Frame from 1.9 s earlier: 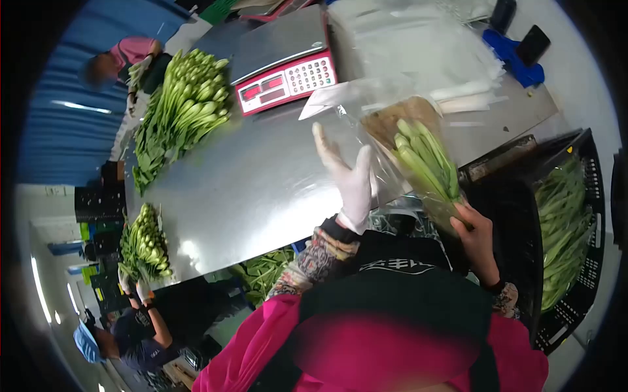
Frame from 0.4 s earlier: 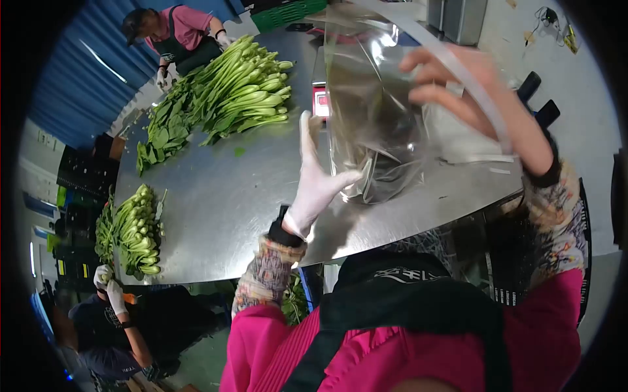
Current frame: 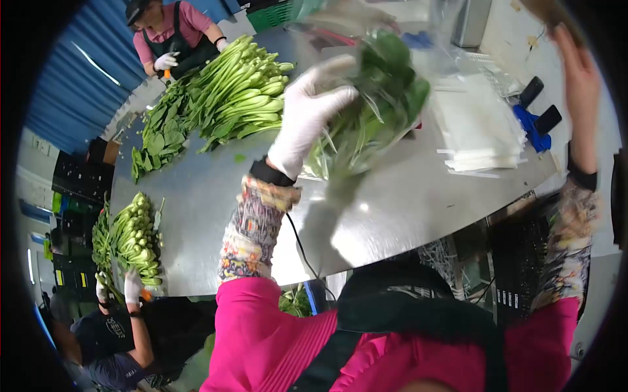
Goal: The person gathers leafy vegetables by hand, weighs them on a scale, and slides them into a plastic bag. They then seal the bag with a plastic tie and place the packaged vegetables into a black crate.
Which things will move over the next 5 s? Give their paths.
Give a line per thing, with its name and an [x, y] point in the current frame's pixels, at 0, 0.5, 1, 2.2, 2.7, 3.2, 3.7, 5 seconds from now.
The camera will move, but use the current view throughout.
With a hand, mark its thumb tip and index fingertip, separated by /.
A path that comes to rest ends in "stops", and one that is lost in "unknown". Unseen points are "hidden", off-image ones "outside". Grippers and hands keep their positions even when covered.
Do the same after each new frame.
bunch of leafy greens: [368, 108] [355, 190] [371, 201] [355, 209] [354, 211] [358, 203] [405, 219] [563, 249]
clear plastic bag: [373, 103] [371, 206] [393, 219] [365, 223] [357, 217] [362, 208] [405, 219] [563, 249]
left hand: [353, 91]/[350, 65] [361, 257]/[356, 238] [410, 278]/[417, 283] [361, 297]/[364, 281] [331, 272]/[338, 278] [356, 246]/[332, 227] [385, 234]/[374, 215] [374, 175]/[342, 162]
right hand: [564, 41]/[557, 28] [444, 136]/[436, 116] [438, 287]/[432, 281] [439, 238]/[428, 236] [410, 203]/[416, 215] [397, 197]/[396, 183] [496, 175]/[490, 185] [570, 265]/[573, 261]

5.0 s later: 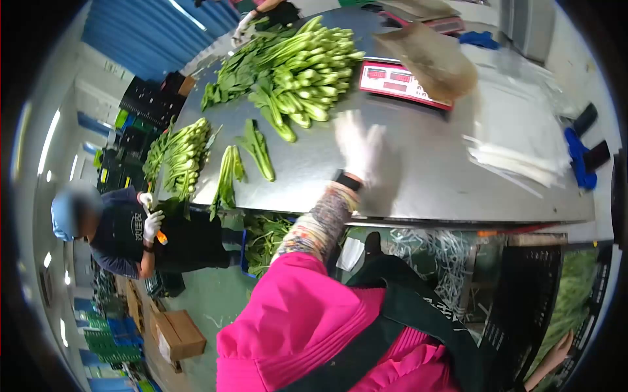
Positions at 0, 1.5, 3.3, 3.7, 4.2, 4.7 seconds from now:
brown translucent wrapping sheet: [432, 61] [432, 61] [401, 129] [382, 147] [501, 205] [526, 212]
bunch of leafy greens: hidden [235, 144] [412, 102] [389, 153] [510, 203] [535, 204]
clear plastic bag: hidden hidden hidden hidden [515, 103] [526, 117]
left hand: [382, 130]/[354, 112] [258, 153]/[266, 148] [371, 112]/[371, 114] [365, 156]/[370, 142] [473, 126]/[474, 118] [510, 125]/[509, 127]
right hand: [568, 332]/[573, 330] [264, 155]/[266, 141] [416, 124]/[412, 127] [394, 165]/[379, 149] [488, 242]/[521, 222] [514, 247]/[543, 230]

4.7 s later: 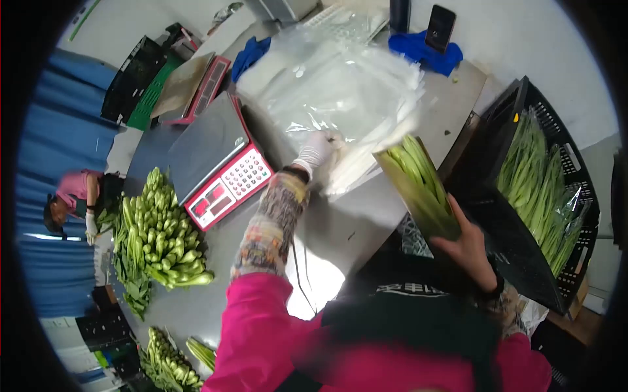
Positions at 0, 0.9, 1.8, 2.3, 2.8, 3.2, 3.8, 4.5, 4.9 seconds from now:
brown translucent wrapping sheet: [420, 201] [250, 289] [110, 369] [164, 305] [213, 256] [259, 335] stops
bunch of leafy greens: [422, 181] [275, 245] [195, 278] [237, 288] [292, 272] [274, 287] [282, 304] [283, 286] [283, 288]
clear plastic bag: [339, 103] [298, 254] [182, 277] [235, 306] [311, 286] [292, 313] [305, 335] [307, 312] [307, 313]
left hand: [333, 125]/[334, 126] [328, 275]/[336, 261] [151, 269]/[145, 253] [276, 318]/[273, 299] [301, 275]/[284, 255] [277, 331]/[265, 332] [326, 346]/[336, 347] [320, 350]/[327, 348] [326, 339]/[322, 330]
right hand: [435, 242]/[452, 195] [322, 255]/[302, 220] [166, 339]/[152, 317] [237, 42]/[227, 40] [288, 188]/[265, 179] [365, 273]/[361, 263] [364, 341]/[365, 337] [465, 268]/[458, 261] [380, 275]/[361, 279]

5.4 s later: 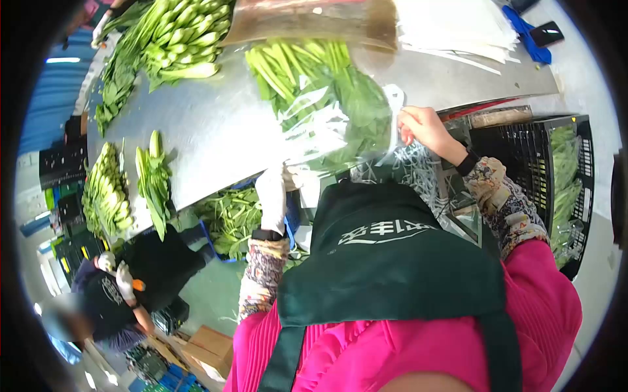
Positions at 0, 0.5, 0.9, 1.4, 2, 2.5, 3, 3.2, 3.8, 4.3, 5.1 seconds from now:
brown translucent wrapping sheet: [312, 22] [312, 22] [312, 22] outside [294, 30] [281, 46] outside outside outside outside outside
bunch of leafy greens: [319, 100] [319, 85] [340, 33] [521, 140] [569, 165] hidden hidden hidden hidden hidden hidden
clear plastic bag: [324, 110] [329, 98] [355, 36] [514, 134] [569, 165] hidden hidden hidden hidden hidden hidden
bunch of leafy greens: hidden hidden hidden hidden hidden [159, 63] [163, 69] [162, 72] [158, 111] outside outside
left hand: [278, 161]/[292, 169] [311, 166]/[328, 131] [412, 99]/[450, 80] [552, 54]/[549, 76] [334, 51]/[345, 78] [172, 26]/[152, 64] [177, 59]/[178, 56] [175, 69]/[180, 65] [175, 109]/[178, 104] outside outside
right hand: [402, 116]/[403, 128] [389, 100]/[386, 87] [439, 169]/[451, 147] [528, 168]/[529, 151] [581, 159]/[582, 157] [344, 37]/[356, 27] outside outside [186, 93]/[187, 89] outside outside

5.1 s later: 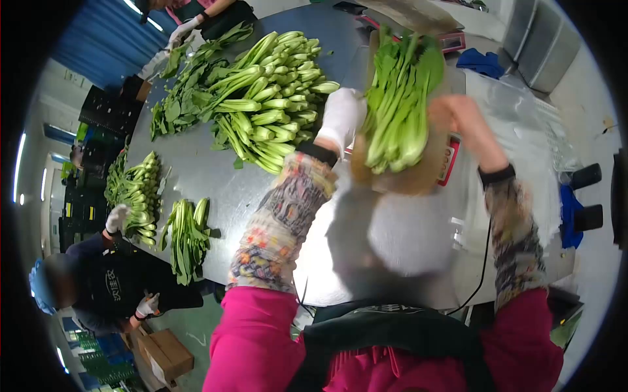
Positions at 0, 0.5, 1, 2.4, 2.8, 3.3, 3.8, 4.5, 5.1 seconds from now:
brown translucent wrapping sheet: [402, 137] [325, 230] [357, 281] [531, 303] [521, 284] [359, 288] [352, 304] hidden hidden
bunch of leafy greens: [400, 103] [347, 221] [371, 265] [515, 277] [506, 261] [378, 272] [380, 272] [364, 247] [343, 252]
clear plastic bag: hidden hidden [508, 208] [547, 232] [512, 281] [388, 304] [381, 318] [358, 250] [346, 295]
left hand: [362, 100]/[360, 104] [303, 209]/[305, 201] [329, 237]/[335, 232] [511, 251]/[515, 248] [452, 317]/[450, 286] [377, 290]/[393, 279] [367, 305]/[378, 305] [352, 214]/[367, 168] [321, 325]/[323, 320]
right hand: [442, 100]/[432, 107] [338, 272]/[325, 251] [376, 304]/[392, 263] [498, 306]/[523, 284] [487, 298]/[511, 269] [375, 283]/[389, 247] [444, 325]/[441, 307] outside/[329, 376] [430, 230]/[433, 210]

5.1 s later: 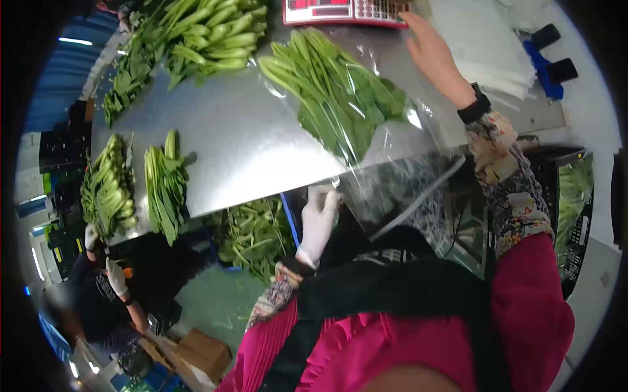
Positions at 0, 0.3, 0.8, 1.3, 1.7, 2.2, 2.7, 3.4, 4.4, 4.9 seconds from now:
bunch of leafy greens: [332, 93] [342, 101] [357, 111] [351, 106] [349, 107] [340, 104] [348, 106] [348, 106] [358, 98] [601, 211]
clear plastic bag: [353, 122] [363, 134] [377, 142] [367, 142] [360, 134] [346, 122] [351, 114] [350, 107] [358, 109] [603, 208]
left hand: [337, 194]/[337, 191] [360, 207]/[367, 221] [363, 207]/[371, 222] [341, 219]/[351, 230] [335, 211]/[344, 191] [309, 189]/[310, 182] [298, 168]/[278, 161] unknown
right hand: [410, 38]/[403, 16] [400, 210]/[398, 203] [401, 241]/[404, 234] [467, 230]/[465, 223] [443, 154]/[434, 139] [428, 163]/[420, 147] [412, 131]/[416, 148] [389, 89]/[396, 95] [411, 120]/[405, 106] unknown

